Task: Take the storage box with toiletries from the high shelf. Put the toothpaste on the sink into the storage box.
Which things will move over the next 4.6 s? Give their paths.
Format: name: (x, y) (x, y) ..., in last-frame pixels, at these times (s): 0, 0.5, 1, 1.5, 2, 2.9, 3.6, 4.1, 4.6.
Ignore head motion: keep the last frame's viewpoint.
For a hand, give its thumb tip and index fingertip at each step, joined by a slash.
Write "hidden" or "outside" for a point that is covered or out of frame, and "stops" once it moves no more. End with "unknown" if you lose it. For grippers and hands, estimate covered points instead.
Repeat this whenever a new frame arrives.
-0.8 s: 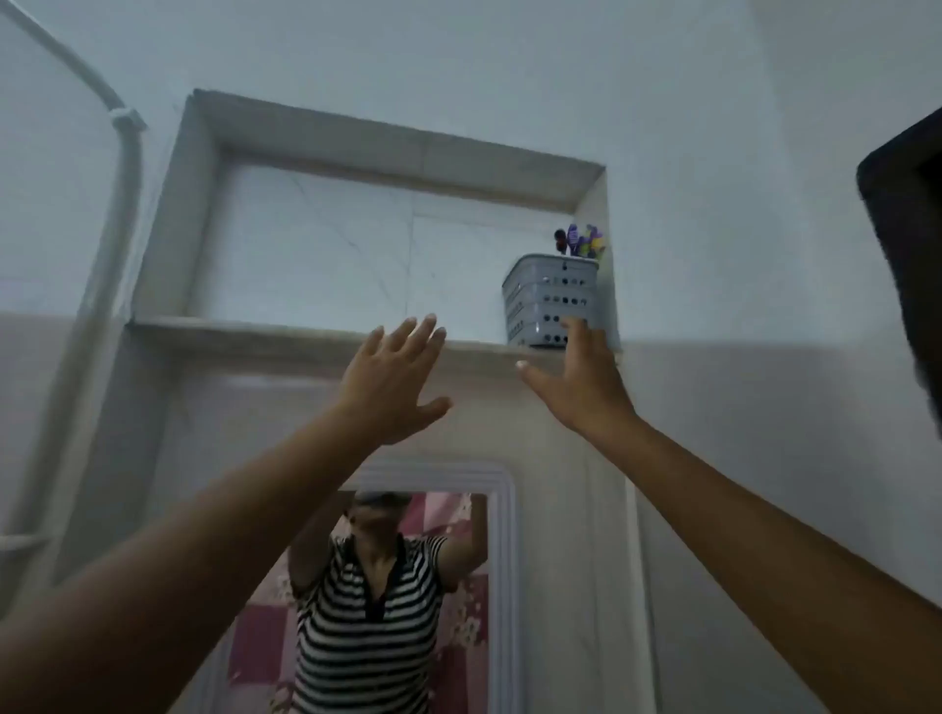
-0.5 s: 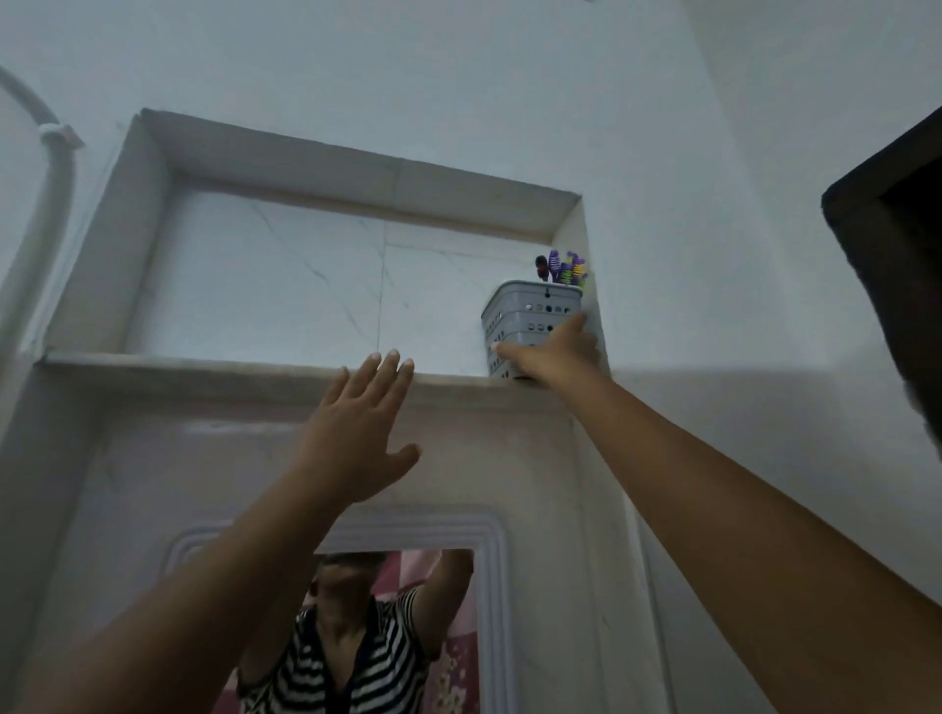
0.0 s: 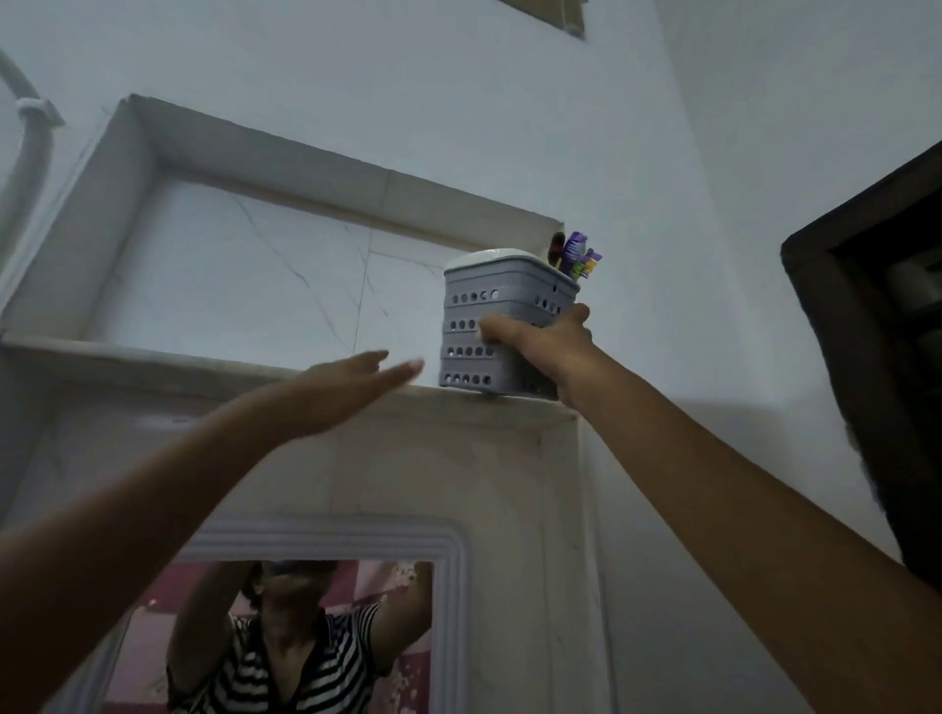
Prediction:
gray perforated storage box with toothbrushes: (508, 324) outside hidden hidden hidden hidden hidden hidden hidden
left hand: (430, 360)/(400, 348) outside unknown
right hand: (474, 326)/(543, 315) outside unknown

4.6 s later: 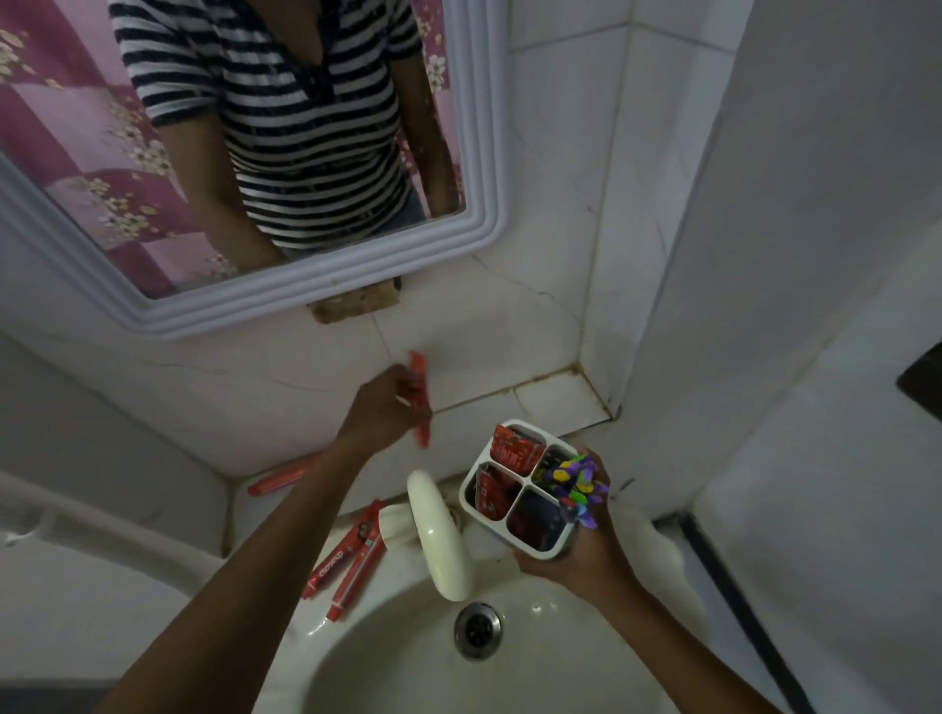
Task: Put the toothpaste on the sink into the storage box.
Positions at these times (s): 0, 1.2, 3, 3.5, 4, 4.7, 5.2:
gray perforated storage box with toothbrushes: (523, 492) (526, 491) (537, 505) (527, 494) stops
large red toothpaste tube: (515, 449) (522, 439) hidden (522, 434) stops
small red toothpaste tube: (419, 399) (541, 509) (540, 510) (539, 513) (540, 510) hidden hidden
small red toothpaste tube: (339, 555) (353, 535) hidden hidden hidden hidden hidden
small red toothpaste tube: (358, 574) (358, 574) (358, 574) (358, 574) (336, 515) (543, 512) (539, 515)
long red toothpaste tube: (290, 474) (290, 474) (290, 474) (290, 474) (290, 474) (290, 474) (319, 482)
left hand: (425, 417)/(418, 393) (355, 545)/(344, 543) (523, 420)/(527, 429) (410, 436)/(402, 418) (350, 519)/(332, 518) (455, 432)/(451, 427) (323, 495)/(318, 476)
right hand: (511, 553)/(562, 463) (503, 549)/(542, 472) (506, 550)/(535, 481) (503, 567)/(520, 511) (513, 556)/(523, 532) (518, 554)/(525, 501) (508, 560)/(524, 541)

